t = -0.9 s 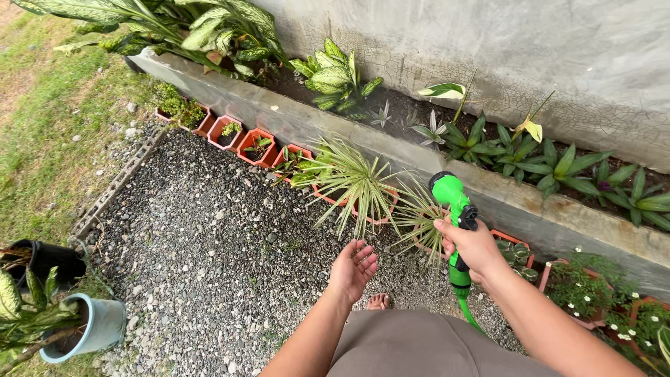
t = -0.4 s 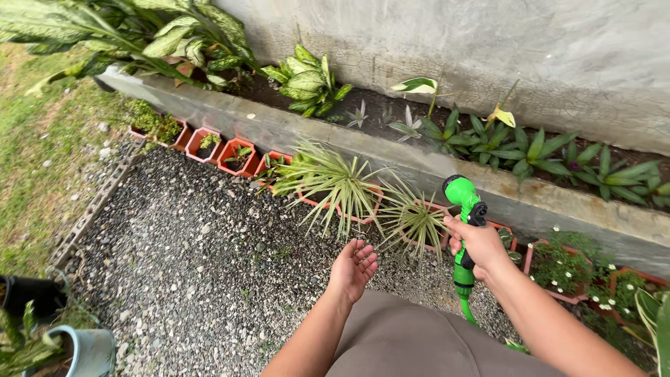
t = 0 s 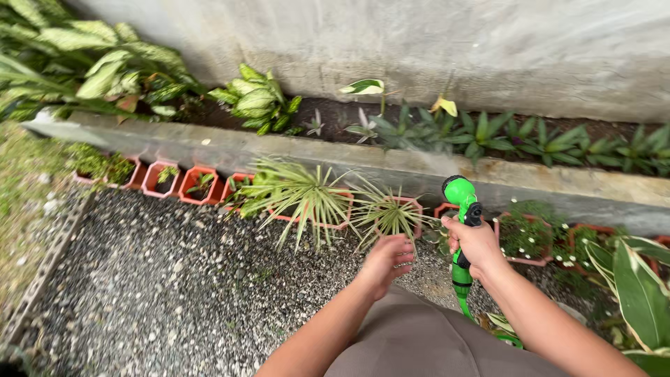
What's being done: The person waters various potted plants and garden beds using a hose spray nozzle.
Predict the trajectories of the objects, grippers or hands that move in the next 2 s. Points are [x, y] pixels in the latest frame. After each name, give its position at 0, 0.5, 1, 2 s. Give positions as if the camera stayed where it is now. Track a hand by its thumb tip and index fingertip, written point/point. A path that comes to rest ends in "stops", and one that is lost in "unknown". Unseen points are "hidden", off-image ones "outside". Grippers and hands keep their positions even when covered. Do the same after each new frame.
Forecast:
green and black hose spray nozzle: [467, 210] [485, 211] [484, 214] [487, 216]
left hand: [402, 240]/[405, 237] [506, 246]/[479, 215] [504, 243]/[483, 222] [505, 245]/[485, 224]
right hand: [444, 220]/[451, 222] [464, 223]/[467, 227] [466, 227]/[466, 228] [469, 228]/[469, 228]

